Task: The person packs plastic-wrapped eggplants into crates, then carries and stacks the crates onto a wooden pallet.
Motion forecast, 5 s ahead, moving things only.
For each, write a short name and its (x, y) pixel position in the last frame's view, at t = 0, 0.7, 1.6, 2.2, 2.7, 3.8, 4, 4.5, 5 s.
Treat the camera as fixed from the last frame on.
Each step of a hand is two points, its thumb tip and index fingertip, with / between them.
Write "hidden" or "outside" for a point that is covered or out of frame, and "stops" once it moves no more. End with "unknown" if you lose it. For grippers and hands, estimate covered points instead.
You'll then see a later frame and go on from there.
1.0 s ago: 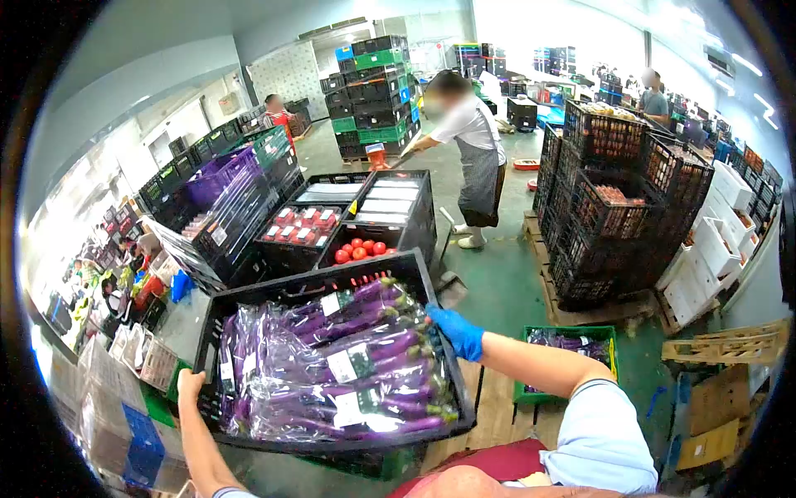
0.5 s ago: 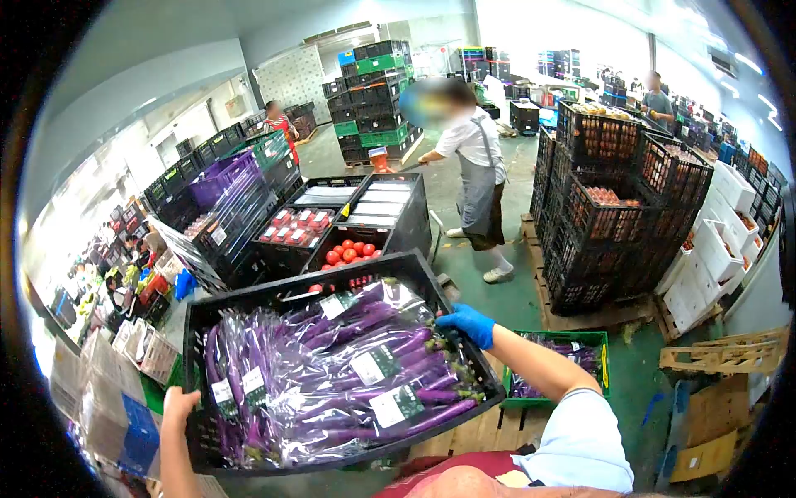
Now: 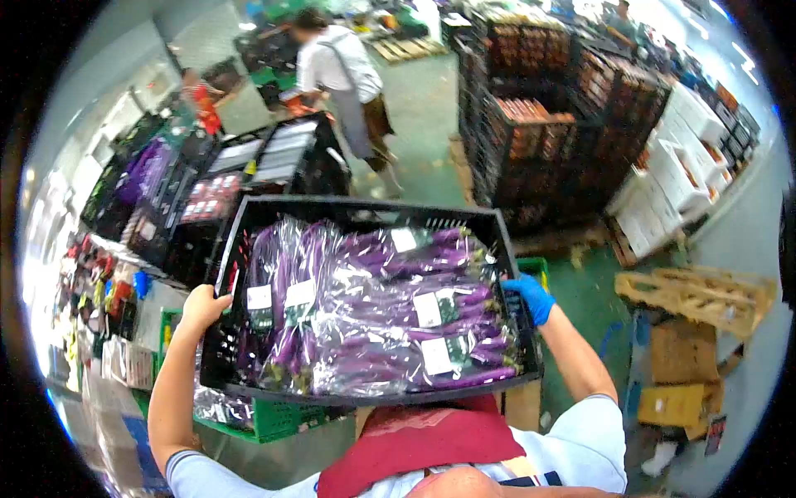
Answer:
black crate of wrapped eggplants: (371, 303) (454, 340) (485, 325) (487, 328) (443, 325) (452, 315) stops
green crate of wrapped eggplants: (236, 408) (236, 408) (236, 408) (236, 408) (236, 408) (132, 378) (151, 380) (161, 368) (158, 356)
left hand: (228, 300)/(214, 304) (373, 313)/(364, 313) (371, 328)/(365, 328) (370, 327)/(363, 325) (336, 341)/(329, 336) (159, 428)/(163, 430) (169, 435)/(177, 443) (148, 364)/(149, 366) (129, 342)/(129, 349)
right hand: (503, 284)/(504, 282) (534, 321)/(534, 323) (538, 312)/(539, 315) (537, 317)/(537, 320) (407, 370)/(411, 373) (173, 384)/(172, 387) (201, 381)/(201, 384) (208, 368)/(213, 370) (287, 353)/(297, 352)

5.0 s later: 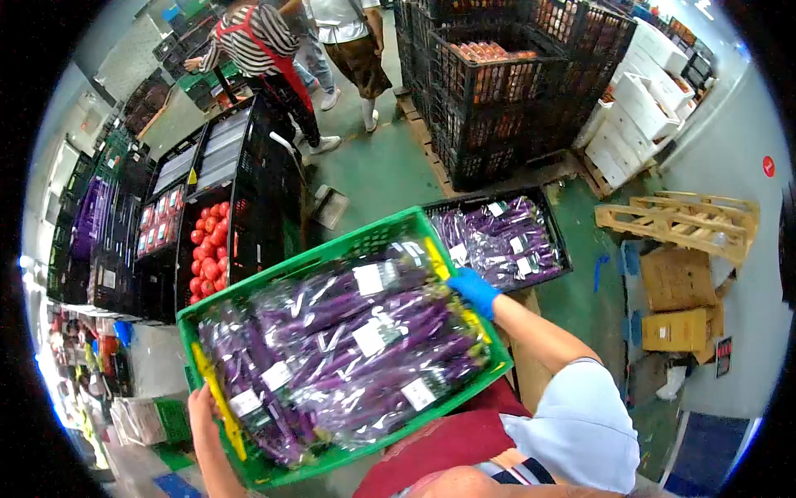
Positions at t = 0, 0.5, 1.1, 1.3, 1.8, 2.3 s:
green crate of wrapped eggplants: (342, 349) (480, 241) (474, 243) (474, 245) (484, 246) (424, 297)
left hand: (207, 382)/(210, 393) (400, 247)/(400, 250) (419, 238)/(407, 242) (418, 239)/(403, 241) (415, 244)/(398, 238) (341, 449)/(336, 448)
right hand: (446, 282)/(446, 281) (582, 202)/(582, 202) (584, 203)/(586, 209) (582, 207)/(585, 212) (574, 190)/(573, 182) (352, 380)/(353, 383)

